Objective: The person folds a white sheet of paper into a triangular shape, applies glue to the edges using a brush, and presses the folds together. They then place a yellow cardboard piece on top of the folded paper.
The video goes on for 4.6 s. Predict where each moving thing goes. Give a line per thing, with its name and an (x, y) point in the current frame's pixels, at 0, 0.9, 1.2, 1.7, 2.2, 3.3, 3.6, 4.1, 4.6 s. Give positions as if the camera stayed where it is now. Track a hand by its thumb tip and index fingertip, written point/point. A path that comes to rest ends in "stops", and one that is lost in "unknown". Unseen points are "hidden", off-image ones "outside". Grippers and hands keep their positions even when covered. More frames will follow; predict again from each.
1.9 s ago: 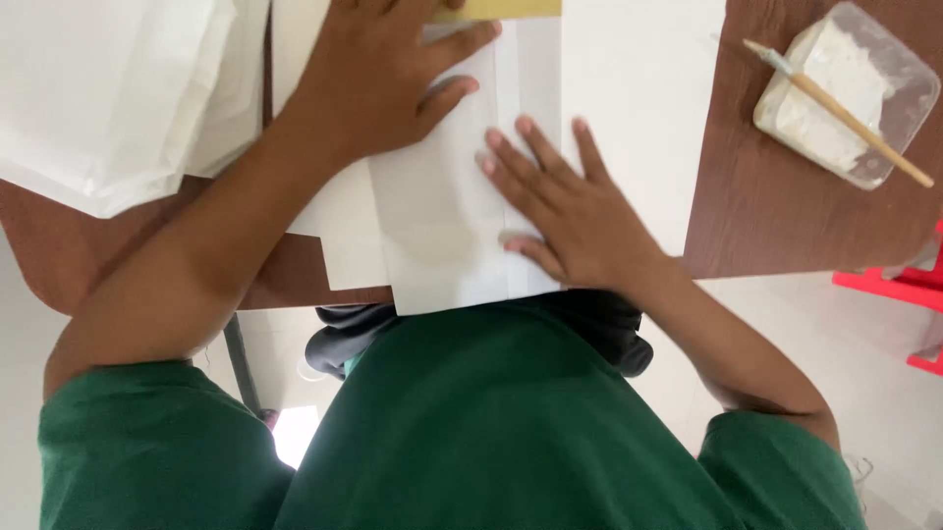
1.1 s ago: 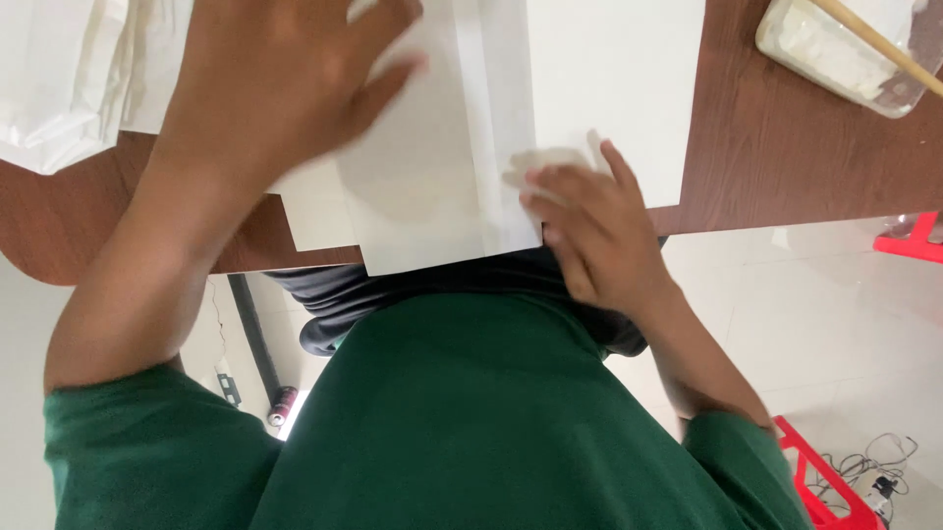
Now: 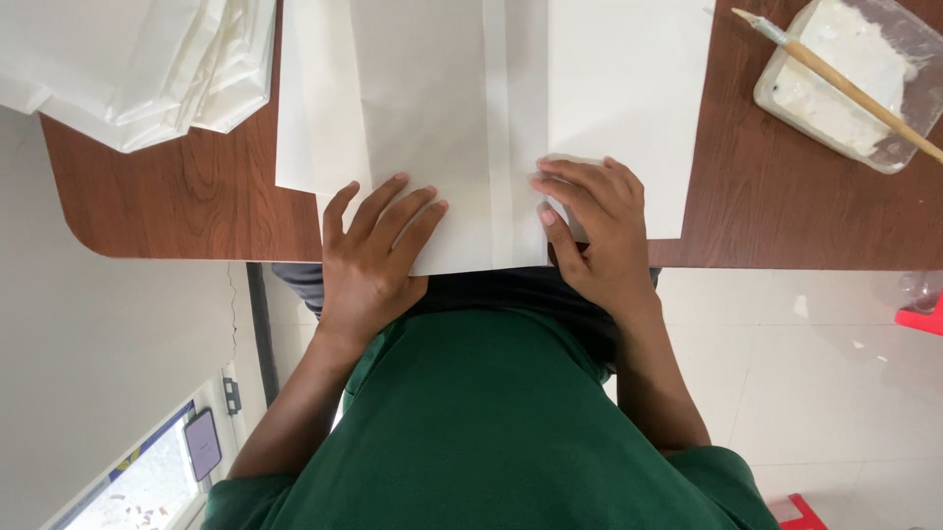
folded white paper sheet: (454, 132) (449, 129) (454, 124) (469, 112) (459, 103) stops
left hand: (414, 229)/(450, 205) (448, 229)/(453, 169) (448, 186)/(454, 165) (469, 128)/(485, 127) (465, 128)/(449, 121) (455, 92)/(436, 87) (458, 96)/(428, 70) (437, 130)/(410, 118) (460, 99)/(427, 94)
right hand: (541, 206)/(530, 181) (521, 185)/(517, 179) (521, 177)/(519, 173) (524, 169)/(529, 164) (492, 136)/(500, 148) (464, 100)/(483, 96) (473, 119)/(488, 90) (474, 126)/(499, 119) (470, 121)/(497, 115)

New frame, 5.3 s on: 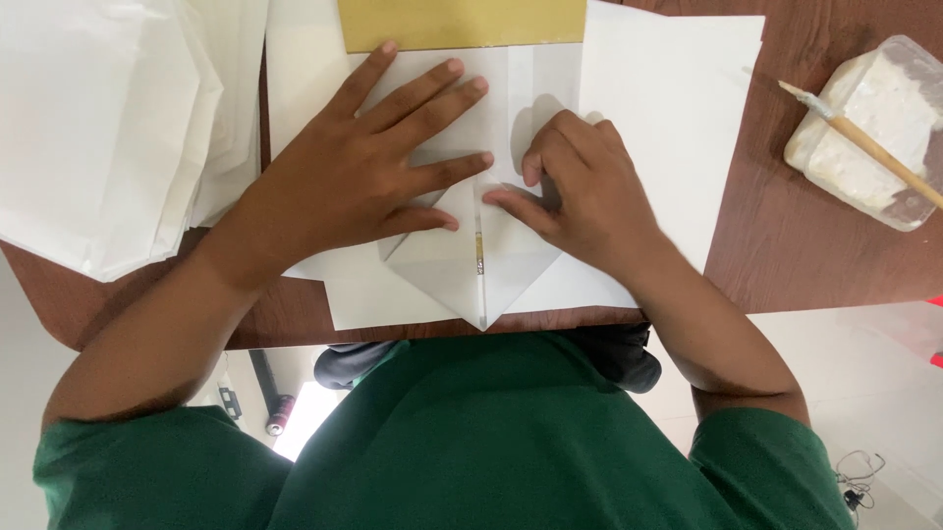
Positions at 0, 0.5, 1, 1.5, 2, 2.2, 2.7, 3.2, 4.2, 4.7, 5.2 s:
folded white paper sheet: (474, 184) (474, 189) (474, 190) (472, 190) (458, 199) (452, 196) (467, 195) (466, 198) (472, 180) stops
left hand: (457, 216)/(489, 157) (456, 218)/(513, 154) (449, 245)/(511, 162) (429, 279)/(508, 157) (432, 262)/(492, 163) (427, 269)/(489, 163) (456, 249)/(484, 143) (457, 231)/(434, 202) (432, 218)/(417, 201) (445, 255)/(445, 233) (456, 252)/(448, 235)
right hand: (488, 201)/(532, 177) (509, 193)/(530, 169) (498, 208)/(518, 167) (471, 283)/(503, 169) (446, 341)/(420, 271) (455, 362)/(412, 266) (507, 349)/(481, 318) (493, 217)/(493, 179) (518, 214)/(520, 208) (551, 215)/(512, 219) (480, 234)/(499, 214)

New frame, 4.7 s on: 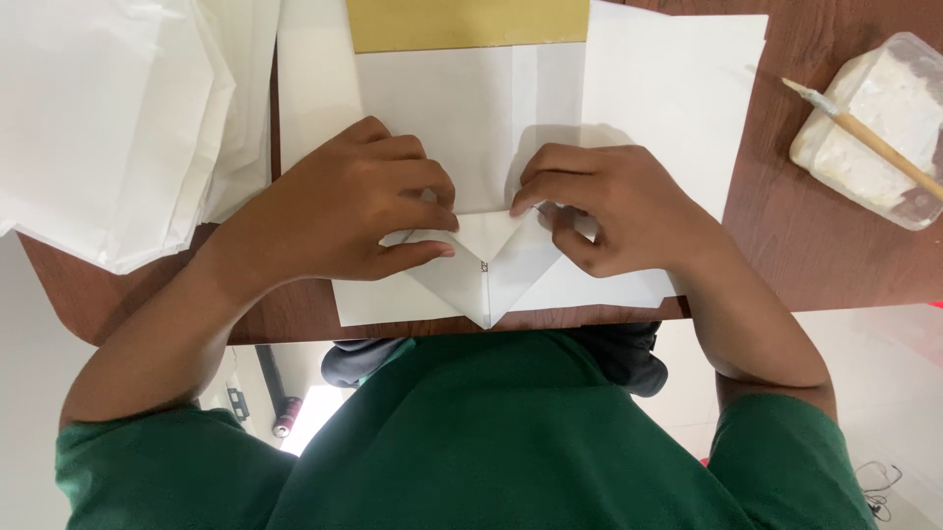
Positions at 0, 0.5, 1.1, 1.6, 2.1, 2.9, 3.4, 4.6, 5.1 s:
folded white paper sheet: (477, 180) (478, 179) (479, 179) (478, 177) (479, 180) (478, 180) (484, 179) (482, 188) (452, 200)
wooden-handled glue brush: (877, 144) (877, 144) (877, 144) (877, 144) (877, 144) (877, 144) (877, 144) outside outside
left hand: (451, 250)/(451, 229) (462, 247)/(454, 230) (458, 237)/(469, 215) (483, 236)/(463, 213) (472, 260)/(465, 212) (453, 221)/(479, 158) (454, 235)/(471, 164) (695, 238)/(715, 213) (818, 221)/outside
right hand: (555, 211)/(517, 215) (486, 230)/(504, 210) (513, 225)/(504, 207) (501, 222)/(496, 203) (506, 244)/(502, 205) (509, 193)/(499, 188) (481, 268)/(481, 216) outside outside

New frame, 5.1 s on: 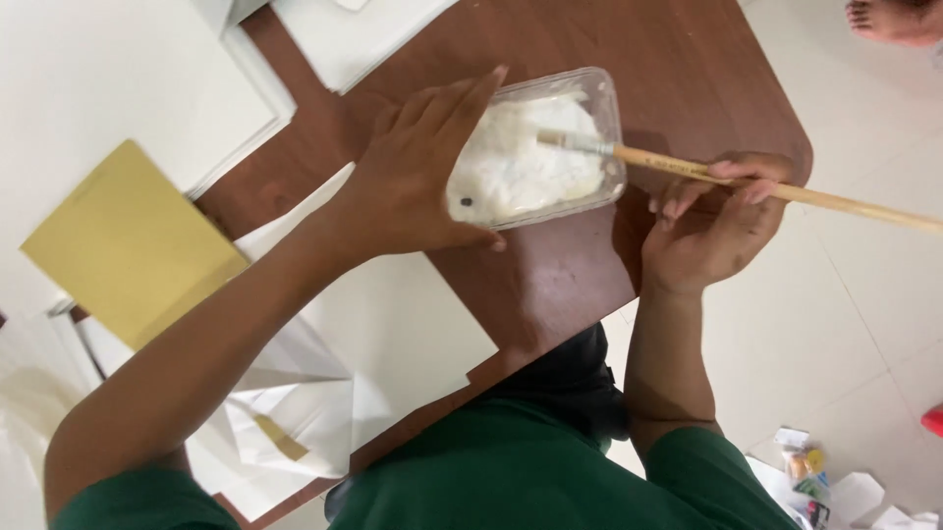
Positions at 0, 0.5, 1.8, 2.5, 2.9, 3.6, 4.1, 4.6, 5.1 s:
wooden-handled glue brush: (744, 183) (687, 275) (718, 277) (753, 180) (611, 122) (318, 435) (283, 476) (281, 494) (311, 456)
clear plastic tub of white glue: (533, 150) (533, 168) (531, 166) (492, 169) stops
left hand: (506, 252)/(491, 70) (530, 219)/(512, 129) (527, 230)/(495, 121) (307, 269)/(295, 231) (218, 382)/(213, 379) (264, 376)/(238, 383) (260, 369)/(234, 371) stops
right hand: (766, 195)/(724, 182) (680, 269)/(665, 259) (707, 275)/(654, 258) (783, 186)/(747, 142) (717, 197)/(712, 229) (323, 421)/(336, 402) (275, 488)/(322, 430) (281, 496)/(296, 453) (282, 450)/(344, 412)

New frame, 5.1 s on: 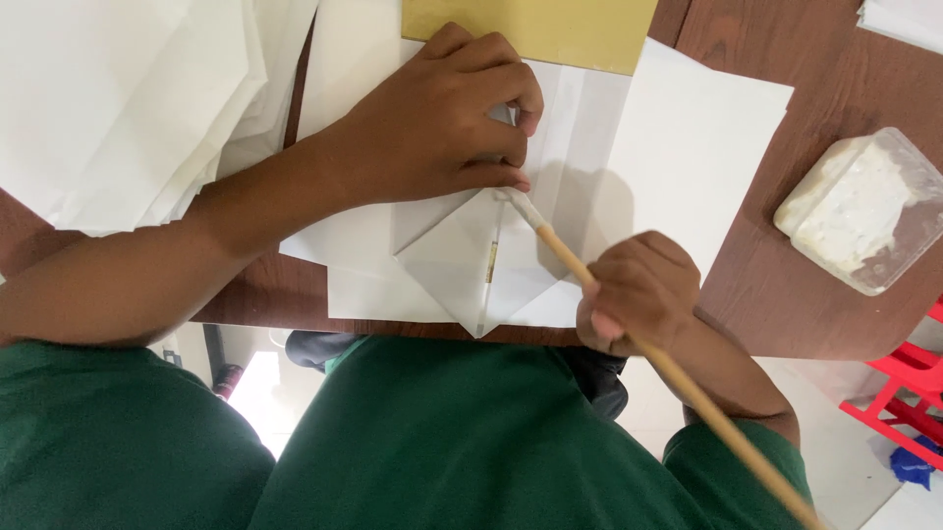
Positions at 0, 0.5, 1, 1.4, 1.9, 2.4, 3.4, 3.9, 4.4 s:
wooden-handled glue brush: (648, 350) (619, 369) (609, 377) (650, 379) (760, 208) (728, 137) (673, 381) (735, 301) (759, 236)
left hand: (531, 188)/(495, 163) (531, 184)/(493, 165) (531, 184)/(492, 166) (531, 181)/(493, 166) (532, 183)/(500, 169) (512, 256)/(505, 173) (520, 171)/(503, 169) stops
right hand: (599, 317)/(603, 304) (563, 346)/(574, 312) (557, 356)/(559, 318) (585, 363)/(583, 319) (773, 209)/(724, 209) (723, 131)/(668, 154) (615, 347)/(598, 300) (685, 284)/(645, 270) (718, 234)/(667, 232)

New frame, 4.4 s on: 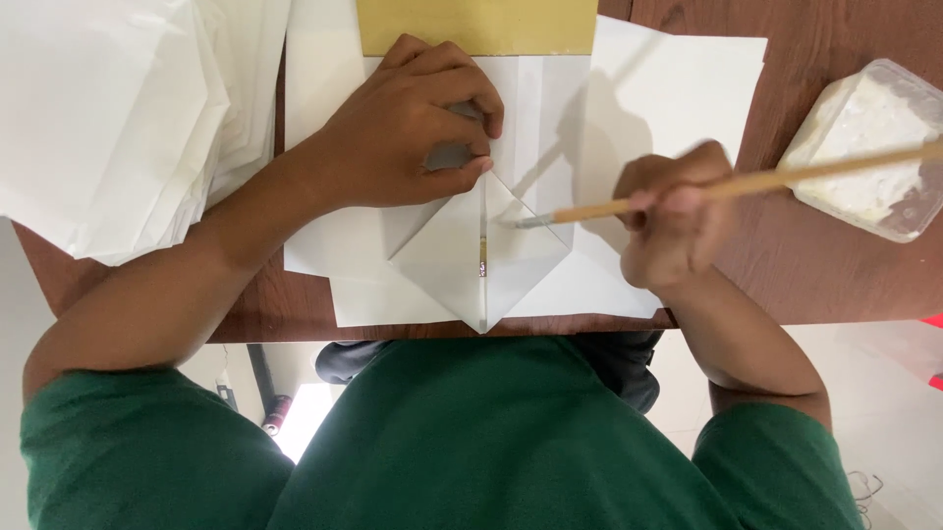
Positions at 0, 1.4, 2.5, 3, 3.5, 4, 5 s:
folded white paper sheet: (482, 191) (482, 194) (481, 191) (482, 191) (495, 205) stops
wooden-handled glue brush: (729, 188) (733, 207) (705, 271) (717, 259) (797, 218) (874, 253) (878, 180)
left hand: (489, 159)/(475, 164) (488, 158)/(472, 166) (491, 158)/(476, 164) (490, 155)/(476, 164) (501, 170)/(499, 155) (798, 222)/(787, 253) (916, 137)/(897, 158)
right hand: (685, 192)/(641, 200) (666, 211)/(630, 213) (577, 247)/(571, 236) (605, 231)/(596, 240) (695, 197)/(694, 190) (918, 266)/(872, 249) outside

